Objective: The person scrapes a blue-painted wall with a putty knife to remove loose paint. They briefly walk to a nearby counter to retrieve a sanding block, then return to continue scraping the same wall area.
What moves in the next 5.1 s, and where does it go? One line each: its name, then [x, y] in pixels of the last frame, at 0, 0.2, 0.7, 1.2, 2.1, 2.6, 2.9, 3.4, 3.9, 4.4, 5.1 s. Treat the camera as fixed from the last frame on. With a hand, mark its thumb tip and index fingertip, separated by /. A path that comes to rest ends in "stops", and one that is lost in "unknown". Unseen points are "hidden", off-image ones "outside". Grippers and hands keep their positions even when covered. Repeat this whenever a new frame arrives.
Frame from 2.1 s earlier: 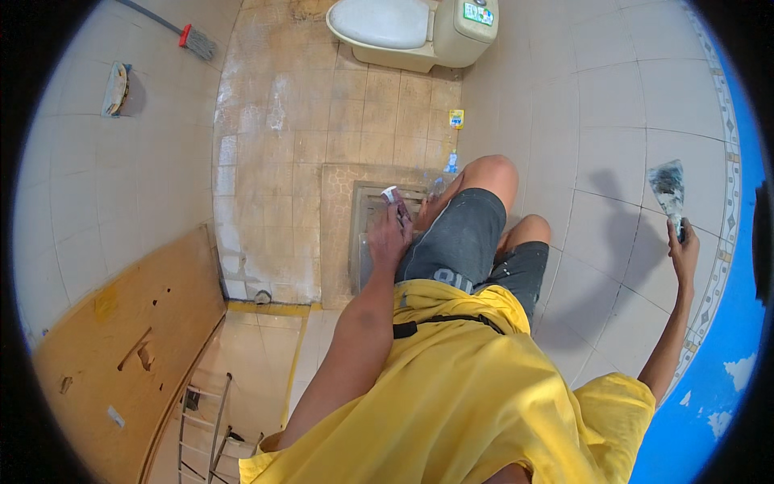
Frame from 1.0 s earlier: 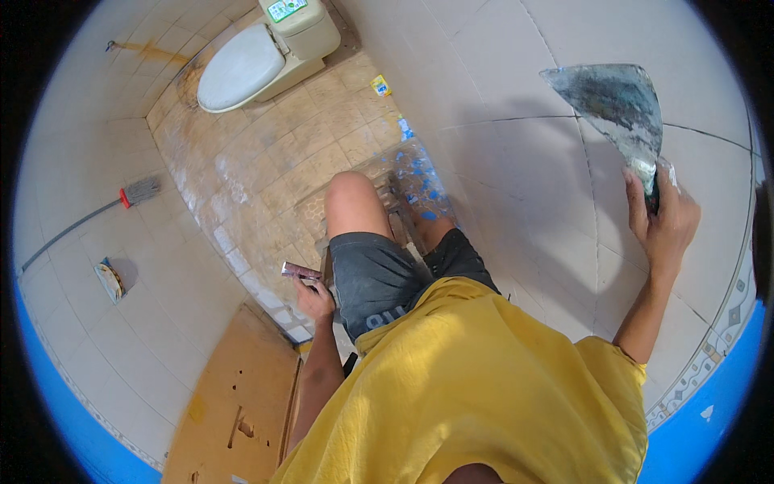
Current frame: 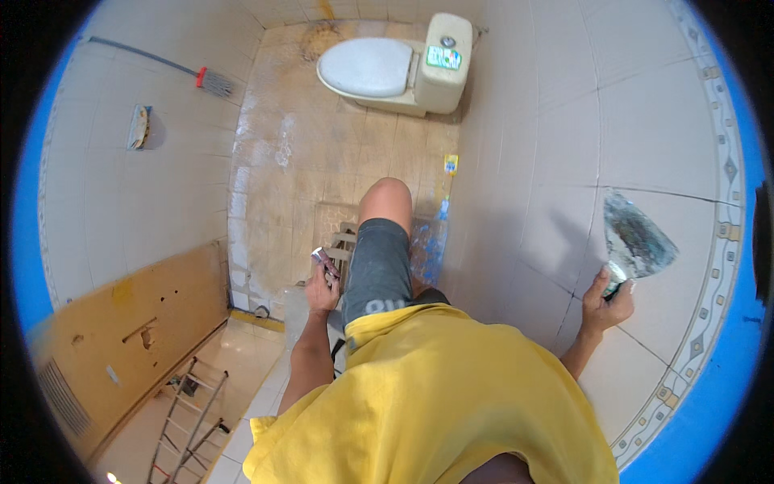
putty knife with dark green handle: [630, 248] [618, 227] [628, 225] [669, 252] [384, 82] [259, 144] [213, 178] [198, 333] [218, 384] [228, 431] [256, 464]
small purple and silver stick-shaped object: [325, 263] [326, 266] [329, 263] [330, 270] [305, 215] [256, 261] [260, 288] [294, 307] [241, 410] [285, 407] [308, 459]
left hand: [334, 279]/[323, 264] [338, 280]/[325, 264] [339, 276]/[327, 262] [345, 287]/[330, 270] [316, 215]/[301, 219] [255, 256]/[256, 266] [255, 291]/[264, 288] [293, 315]/[294, 306] [237, 412]/[244, 409] [283, 409]/[282, 401] [304, 460]/[309, 457]
right hand: [603, 269]/[616, 273] [600, 250]/[614, 255] [607, 247]/[623, 254] [616, 206]/[637, 208] [397, 88]/[406, 85] [310, 99]/[316, 93] [216, 176]/[220, 167] [197, 328]/[197, 322] [216, 380]/[214, 376] [226, 428]/[224, 423] [254, 461]/[251, 458]

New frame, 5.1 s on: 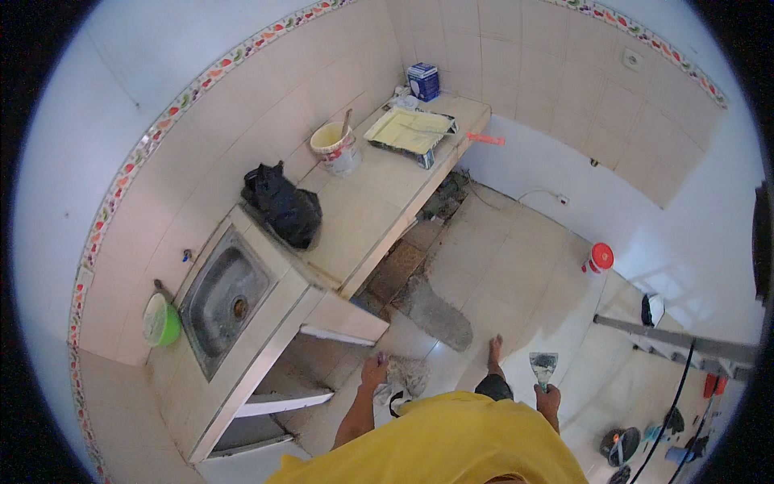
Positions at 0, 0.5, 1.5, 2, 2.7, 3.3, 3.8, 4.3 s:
putty knife with dark green handle: [543, 369] [494, 137] [424, 115] [423, 111] [423, 111] [423, 111] hidden hidden
flat metal scraper with orange grip: hidden [396, 102] [396, 102] [395, 104] [397, 108] [375, 89] [384, 122] [336, 386]
small purple and silver stick-shaped object: [381, 361] hidden hidden [448, 305] [477, 307] [493, 315] [518, 359] [480, 421]
left hand: [388, 364]/[380, 361] [417, 370]/[413, 379] [461, 304]/[464, 318] [448, 287]/[450, 302] [446, 286]/[449, 301] [464, 299]/[468, 314] [514, 352]/[522, 358] [479, 415]/[485, 416]
right hand: [534, 386]/[540, 390] [508, 154]/[513, 147] [433, 121]/[437, 119] [392, 120]/[398, 113] [397, 121]/[394, 116] [378, 98]/[377, 97] [385, 111]/[386, 112] [335, 366]/[337, 362]

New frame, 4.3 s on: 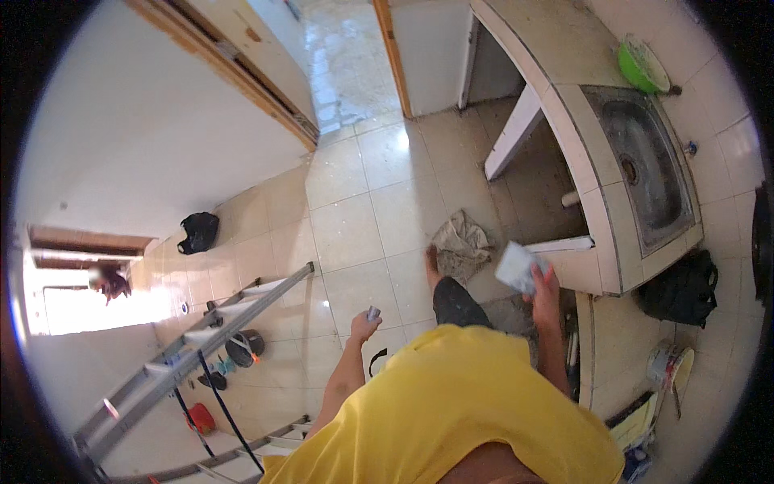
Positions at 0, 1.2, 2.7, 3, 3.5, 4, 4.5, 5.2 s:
flat metal scraper with orange grip: [521, 269] [308, 18] outside outside outside outside outside outside
small purple and silver stick-shaped object: [373, 315] [298, 37] outside outside outside outside outside outside
left hand: [380, 319]/[374, 319] [308, 35]/[307, 37] outside outside outside outside outside outside
right hand: [534, 266]/[532, 263] [322, 33]/[321, 40] outside outside outside outside outside outside

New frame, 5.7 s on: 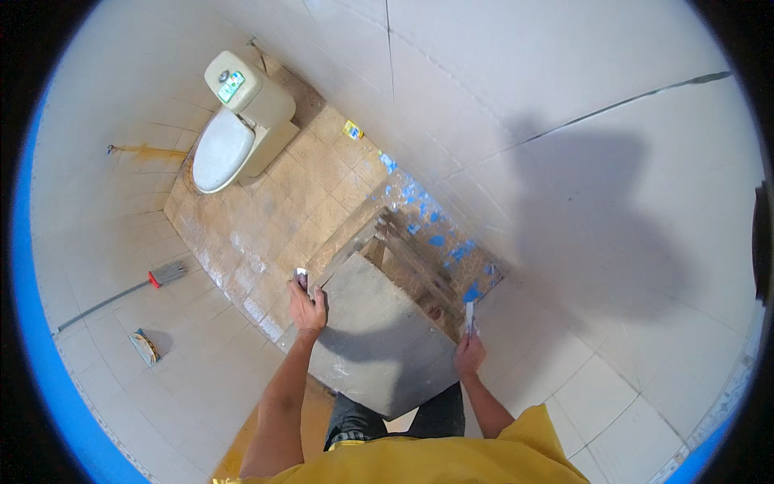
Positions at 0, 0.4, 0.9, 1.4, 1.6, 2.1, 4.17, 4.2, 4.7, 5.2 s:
small purple and silver stick-shaped object: [301, 280] [307, 276] [311, 270] [314, 275] [317, 276] [321, 278] [572, 386] [577, 382] [586, 371] [581, 377]
left hand: [318, 287]/[301, 282] [317, 284]/[303, 272] [319, 279]/[307, 265] [318, 284]/[313, 276] [322, 286]/[315, 279] [341, 300]/[318, 279] [554, 395]/[577, 382] [554, 395]/[577, 381] [564, 380]/[590, 359] [559, 391]/[584, 368]

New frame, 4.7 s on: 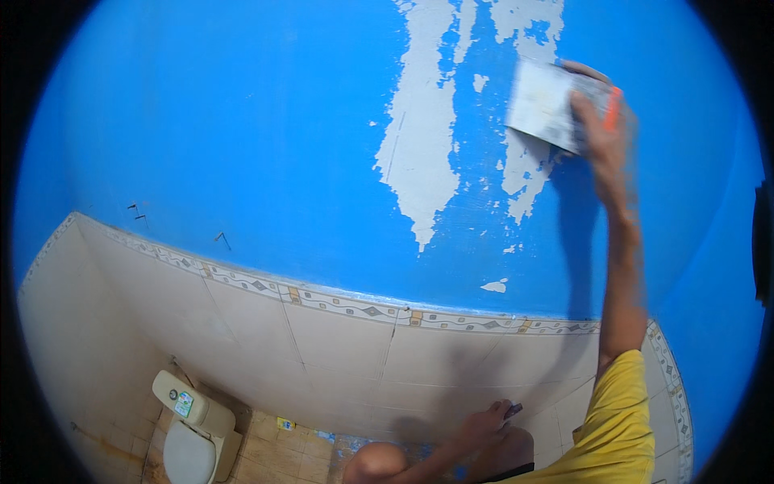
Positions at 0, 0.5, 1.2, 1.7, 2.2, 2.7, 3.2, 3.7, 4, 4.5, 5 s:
flat metal scraper with orange grip: [560, 108] [588, 48] [598, 38] [561, 26] [550, 23] [535, 19] [541, 9] [531, 13] [529, 16] [538, 12] [539, 22]
right hand: [578, 92]/[568, 76] [598, 32]/[605, 19] [602, 22]/[609, 5] [560, 14]/outside [548, 11]/outside [535, 1]/outside outside outside [528, 4]/outside outside [537, 6]/outside

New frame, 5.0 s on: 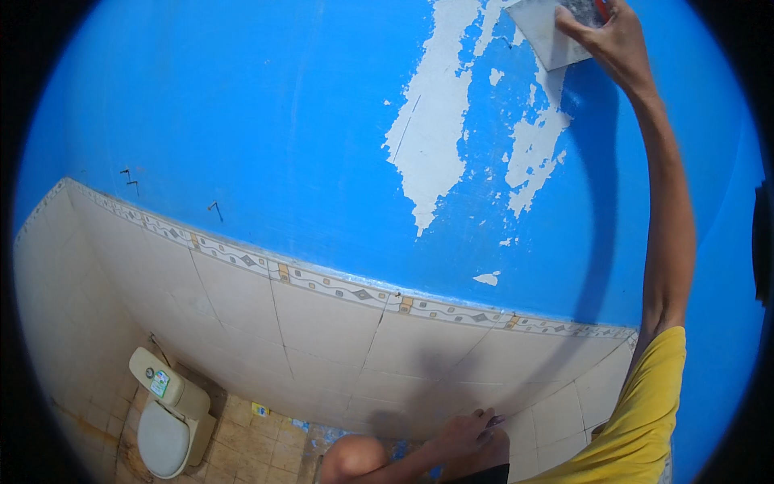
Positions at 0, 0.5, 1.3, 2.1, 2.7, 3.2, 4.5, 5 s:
flat metal scraper with orange grip: [558, 29] [541, 28] [530, 56] [536, 31] [547, 32] [550, 29] [537, 12] [522, 45]
right hand: [558, 14]/outside [545, 15]/outside [549, 75]/[510, 41] [550, 51]/[509, 5] [547, 57]/[526, 13] [555, 56]/[533, 10] [542, 32]/outside [529, 62]/[499, 27]

